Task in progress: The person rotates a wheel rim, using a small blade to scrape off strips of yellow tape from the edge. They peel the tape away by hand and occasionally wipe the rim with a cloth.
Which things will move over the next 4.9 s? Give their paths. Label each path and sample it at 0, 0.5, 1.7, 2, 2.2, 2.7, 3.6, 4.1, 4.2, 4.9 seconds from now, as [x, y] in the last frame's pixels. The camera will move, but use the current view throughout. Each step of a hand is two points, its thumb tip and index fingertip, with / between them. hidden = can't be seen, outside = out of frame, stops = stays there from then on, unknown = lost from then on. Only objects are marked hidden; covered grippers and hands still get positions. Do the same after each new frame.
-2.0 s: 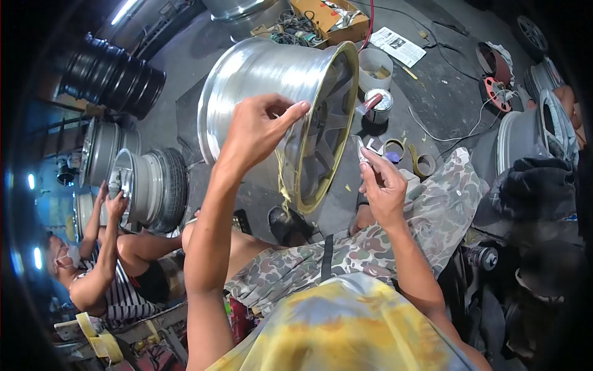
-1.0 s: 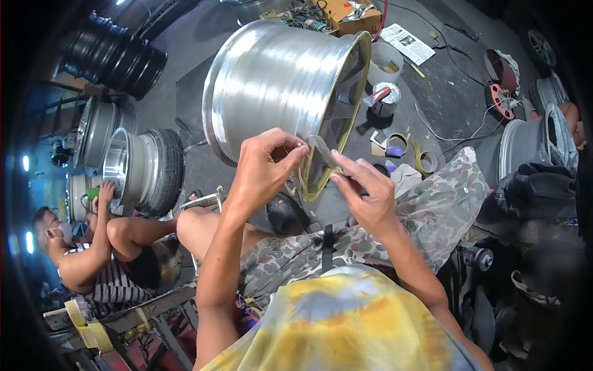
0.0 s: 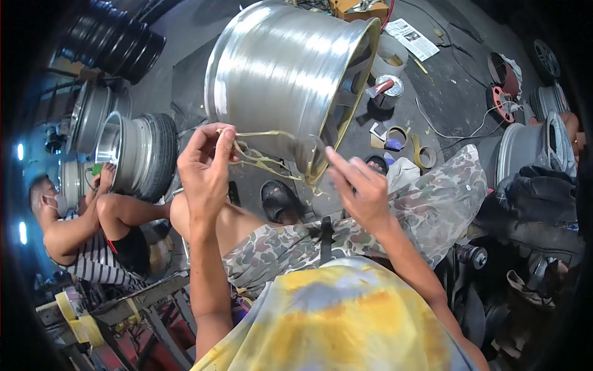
polished silver wheel rim with yellow-taped edge: [289, 85] [289, 85] [289, 92] [289, 84] [284, 91] [287, 80] [291, 69] stops
small flat metal blade: [322, 151] [297, 160] [334, 142] [329, 139] [336, 141] [360, 136] [388, 92] [392, 98] [395, 98] [383, 106]
tangled strips of yellow tape: [255, 153] [231, 153] [310, 184] [314, 180] [325, 180] [333, 186] [325, 135] [334, 106] [340, 106] [333, 100]
left hand: [230, 130]/[234, 127] [203, 124]/[202, 134] [321, 189]/[303, 188] [319, 180]/[311, 183] [326, 186]/[312, 192] [333, 193]/[320, 178] [358, 81]/[334, 78] [323, 53]/[333, 55] [338, 60]/[341, 67] [350, 65]/[333, 72]
right hand: [335, 171]/[328, 148] [312, 176]/[302, 156] [332, 144]/[331, 145] [332, 142]/[332, 143] [337, 144]/[332, 145] [367, 129]/[361, 129] [392, 106]/[396, 104] [395, 112]/[397, 113] [398, 112]/[399, 114] [388, 118]/[391, 120]

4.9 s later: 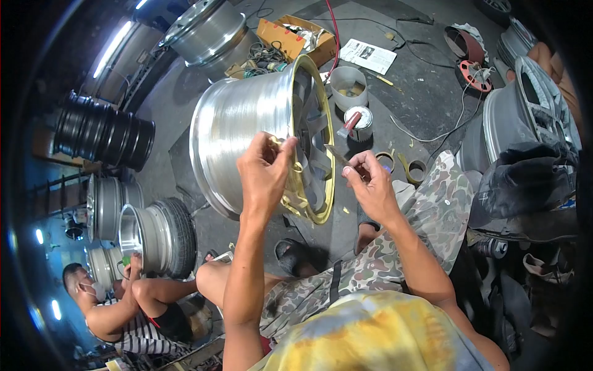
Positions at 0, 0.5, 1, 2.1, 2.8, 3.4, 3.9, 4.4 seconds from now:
small flat metal blade: [340, 158] [336, 161] [301, 123] [289, 136] [288, 156] [364, 132] [306, 136] [299, 128]
tangled strips of yellow tape: [289, 176] [290, 178] [290, 193] [234, 228] [228, 212] [270, 196] [277, 196] [275, 187]
left hand: [293, 139]/[281, 151] [291, 136]/[286, 142] [281, 148]/[276, 164] [216, 210]/[218, 224] [212, 195]/[219, 169] [290, 124]/[283, 126] [282, 131]/[278, 133] [263, 124]/[268, 130]
right hand: [347, 167]/[352, 166] [344, 168]/[350, 166] [311, 138]/[308, 115] [301, 149]/[289, 130] [304, 169]/[289, 148] [368, 142]/[366, 124] [318, 150]/[308, 130] [313, 146]/[303, 120]

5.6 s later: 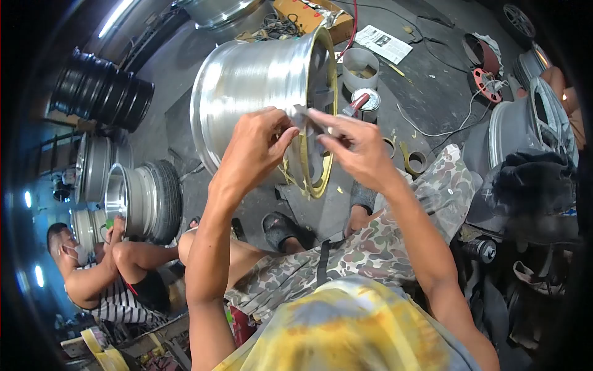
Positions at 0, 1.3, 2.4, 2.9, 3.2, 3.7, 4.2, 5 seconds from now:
small flat metal blade: [309, 117] [314, 131] [322, 127] [298, 147] [313, 141] [314, 148] [320, 130] [306, 160]
tangled strips of yellow tape: [285, 172] [288, 172] [269, 151] [274, 154] [268, 158] [247, 161] [273, 172] [202, 197]
left hand: [297, 127]/[287, 126] [299, 125]/[289, 125] [264, 135]/[260, 139] [281, 128]/[282, 133] [269, 130]/[272, 135] [225, 130]/[229, 134] [278, 185]/[261, 160] [219, 200]/[198, 193]
right hand: [324, 137]/[312, 108] [334, 142]/[316, 120] [334, 150]/[325, 120] [317, 159]/[300, 140] [332, 158]/[318, 135] [331, 166]/[317, 144] [337, 147]/[326, 123] [328, 173]/[309, 159]

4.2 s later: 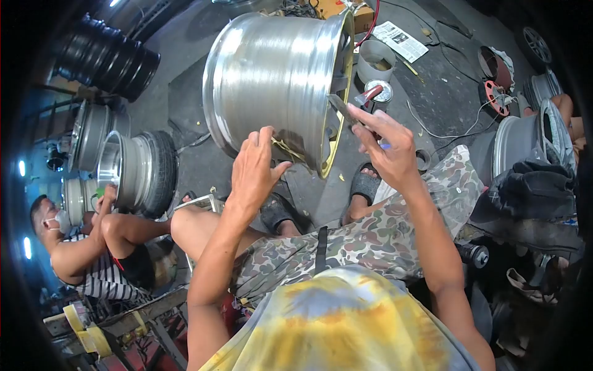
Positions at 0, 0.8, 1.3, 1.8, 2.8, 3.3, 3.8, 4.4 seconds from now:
small flat metal blade: [343, 109] [322, 138] [385, 116] hidden hidden [352, 114] [396, 116] [418, 118]
tangled strips of yellow tape: [284, 148] [203, 167] [213, 160] [262, 147] [263, 138] [351, 153] [413, 130] [399, 127]
left hand: [286, 162]/[272, 134] [222, 172]/[200, 162] [207, 138]/[197, 115] [194, 127]/[218, 91] [269, 156]/[273, 108] [319, 184]/[330, 152] [334, 113]/[320, 117] [340, 50]/[320, 50]
right hand: [357, 129]/[350, 103] [342, 155]/[327, 137] [389, 131]/[388, 116] [299, 191]/[307, 154] [230, 216]/[246, 144] [318, 155]/[322, 129] [409, 130]/[415, 126] [405, 138]/[412, 138]

